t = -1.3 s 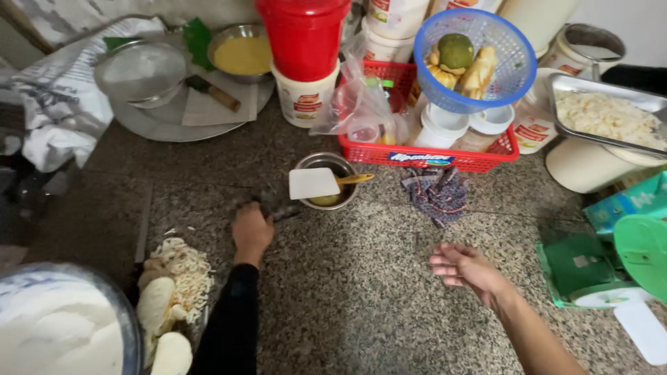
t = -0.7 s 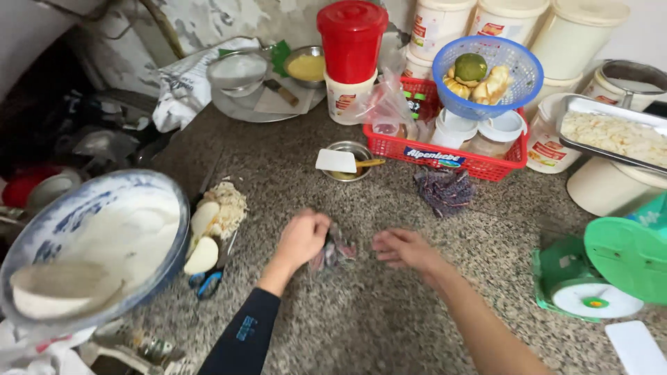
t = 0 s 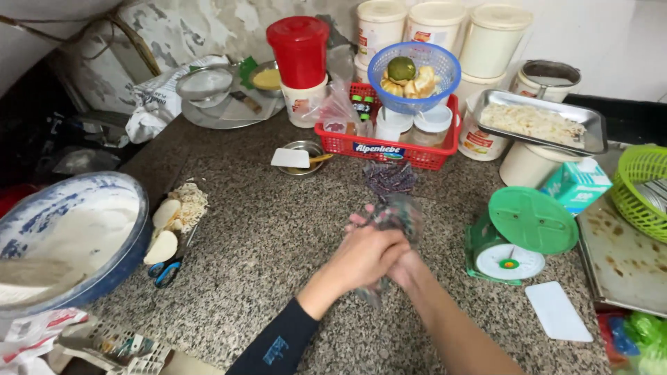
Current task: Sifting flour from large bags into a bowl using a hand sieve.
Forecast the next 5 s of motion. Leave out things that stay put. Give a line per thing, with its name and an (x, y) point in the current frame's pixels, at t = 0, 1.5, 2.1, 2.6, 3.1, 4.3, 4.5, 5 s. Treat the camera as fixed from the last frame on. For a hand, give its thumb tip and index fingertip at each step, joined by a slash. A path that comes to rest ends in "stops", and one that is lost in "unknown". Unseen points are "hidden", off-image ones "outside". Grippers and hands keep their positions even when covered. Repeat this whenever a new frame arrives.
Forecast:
dark grey rag: (392, 224) (456, 206) stops
purple patterned cloth: (389, 179) (400, 167) (366, 222) (348, 227) (342, 214) (310, 255) (327, 274) (373, 257)
left hand: (402, 249)/(403, 250) (391, 150)/(388, 149) (362, 136)/(385, 139) (371, 187)/(365, 179) (343, 262)/(338, 226) (230, 188)/(262, 174) (305, 213)/(312, 210) (337, 277)/(351, 249)
right hand: (378, 215)/(367, 210) (425, 181)/(417, 182) (369, 204)/(347, 194) (368, 205)/(345, 212) (332, 229)/(305, 240) (311, 231)/(298, 227) (325, 228)/(317, 221) (354, 217)/(338, 219)

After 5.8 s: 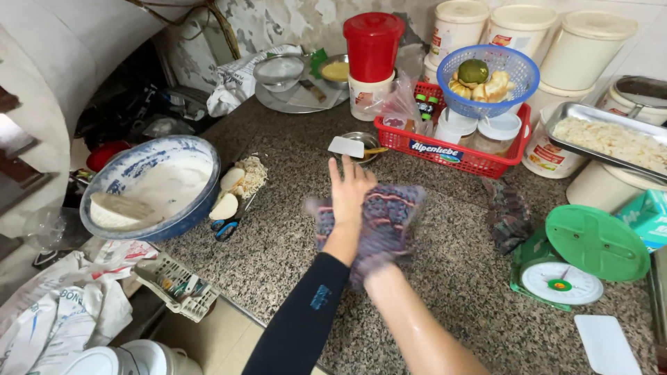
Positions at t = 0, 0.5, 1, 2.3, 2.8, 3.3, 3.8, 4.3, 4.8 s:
purple patterned cloth: (377, 224) (373, 253) (397, 247) (318, 216) (360, 248) (408, 268) (452, 211) (496, 216) (496, 216)
left hand: (364, 187)/(362, 171) (341, 161)/(357, 152) (384, 226)/(380, 201) (348, 208)/(357, 201) (408, 245)/(395, 243) (453, 308)/(454, 279) (334, 263)/(336, 251) (234, 247)/(231, 243) (222, 255)/(220, 250)
right hand: (385, 197)/(365, 191) (372, 202)/(379, 190) (395, 203)/(382, 195) (312, 245)/(334, 208) (406, 227)/(373, 244) (437, 262)/(423, 263) (458, 177)/(447, 184) (330, 215)/(335, 219) (299, 222)/(301, 227)

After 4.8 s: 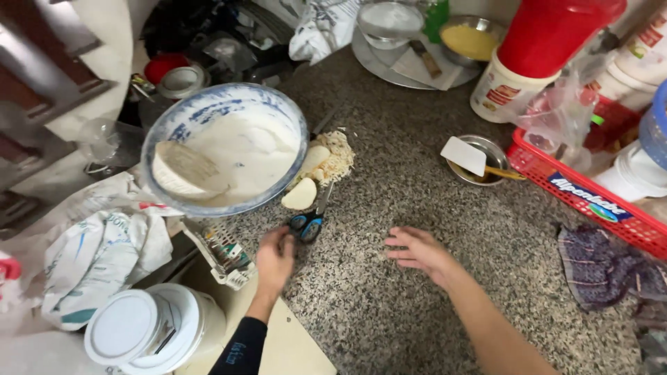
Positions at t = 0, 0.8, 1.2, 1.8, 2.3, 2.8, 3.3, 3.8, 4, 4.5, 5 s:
round metal sieve: (390, 23) (390, 23) (390, 23) (390, 23) (390, 23) outside outside (344, 69) (313, 88) (308, 90) (320, 91)
cream plastic bowl: (188, 171) (188, 171) (188, 171) (188, 171) (188, 171) (188, 171) (188, 171) (188, 171) (188, 171) (204, 152) (230, 138)
left hand: (293, 240)/(291, 232) (187, 186)/(161, 185) (239, 105)/(234, 93) (349, 48)/(341, 42) (382, 26)/(372, 31) (385, 24)/(383, 32) outside/(377, 15) (295, 97)/(298, 97) (249, 108)/(244, 111) (230, 133)/(211, 114) (223, 158)/(233, 114)
right hand: (396, 230)/(391, 231) (387, 215)/(374, 218) (376, 143)/(369, 150) (458, 86)/(448, 96) (435, 48)/(439, 53) (443, 51)/(445, 54) (445, 37)/(443, 43) (379, 114)/(391, 117) (357, 126)/(363, 130) (345, 126)/(345, 130) (355, 130)/(360, 131)

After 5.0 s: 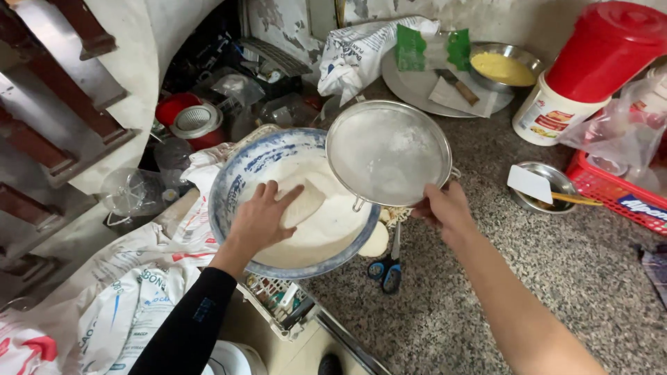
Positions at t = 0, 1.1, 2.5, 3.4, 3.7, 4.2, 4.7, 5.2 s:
round metal sieve: (389, 153) (363, 162) (251, 304) hidden hidden hidden hidden hidden
cream plastic bowl: (292, 205) (243, 175) outside outside outside outside outside outside
left hand: (294, 231)/(301, 184) (254, 198)/(210, 159) outside unknown
right hand: (427, 190)/(429, 188) (404, 194)/(405, 189) outside outside outside outside outside outside

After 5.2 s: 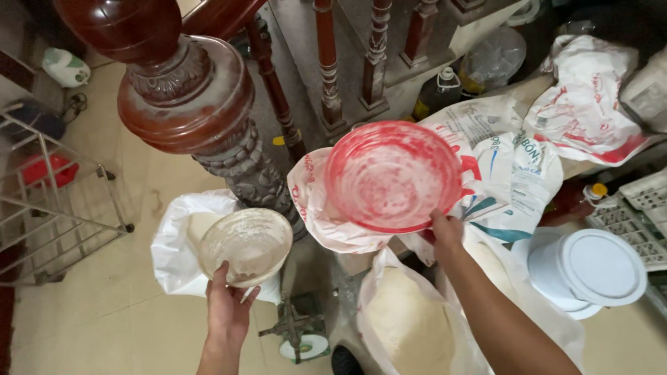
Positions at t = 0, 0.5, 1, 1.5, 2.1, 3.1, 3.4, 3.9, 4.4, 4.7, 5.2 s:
cream plastic bowl: (246, 247) (193, 284) (196, 341) (216, 331) (293, 227) (356, 175) (340, 158) (352, 173) (362, 178) hidden hidden
flour-dusted red basin: (393, 176) (319, 218) (307, 302) (315, 303) (314, 297) stops
white flour sack with red lettering: (328, 214) (328, 214) (328, 214) (328, 214) (328, 214) (357, 168) (355, 159) (353, 164) (361, 184) (362, 182) (359, 161)
left hand: (225, 265)/(228, 262) (172, 314)/(177, 302) (175, 373)/(172, 369) (197, 358)/(192, 354) (275, 247)/(251, 252) (355, 184)/(342, 157) (335, 180)/(335, 139) (359, 186)/(346, 156) (322, 183)/(325, 188) (311, 177)/(321, 178) (319, 207)/(286, 216)
right hand: (433, 211)/(432, 214) (373, 237)/(379, 233) (344, 309)/(356, 299) (350, 317)/(351, 315) (416, 210)/(414, 214) (409, 174)/(405, 170) (410, 170)/(416, 173) (395, 183)/(413, 171) (406, 184)/(404, 188) (409, 173)/(396, 179) (369, 180)/(363, 149)

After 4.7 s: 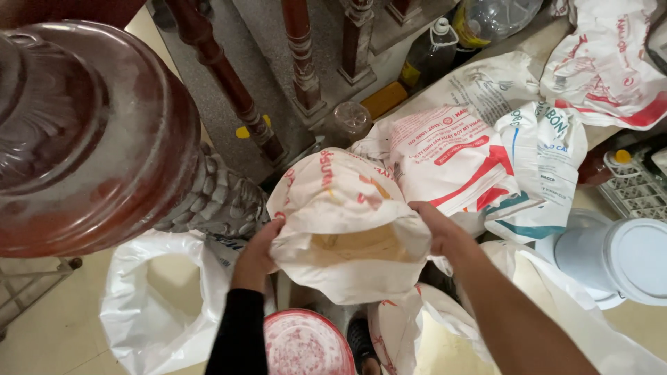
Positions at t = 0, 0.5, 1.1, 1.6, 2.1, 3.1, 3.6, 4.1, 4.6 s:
white flour sack with red lettering: (349, 227) (344, 231) (346, 228) (336, 227) (335, 231) (331, 232) (326, 213) (319, 213) (337, 209)
left hand: (281, 216)/(294, 215) (297, 256)/(254, 274) (289, 234)/(304, 222) (253, 247)/(258, 245) (314, 232)/(300, 217) (278, 251)/(267, 269) (281, 239)/(287, 226) (229, 242)/(244, 245) (319, 218)/(315, 222)
right hand: (409, 203)/(392, 211) (361, 237)/(349, 197) (385, 200)/(380, 191) (384, 172)/(388, 170) (396, 232)/(406, 232) (363, 224)/(367, 190) (372, 200)/(367, 201) (381, 154)/(379, 159) (382, 224)/(384, 225)

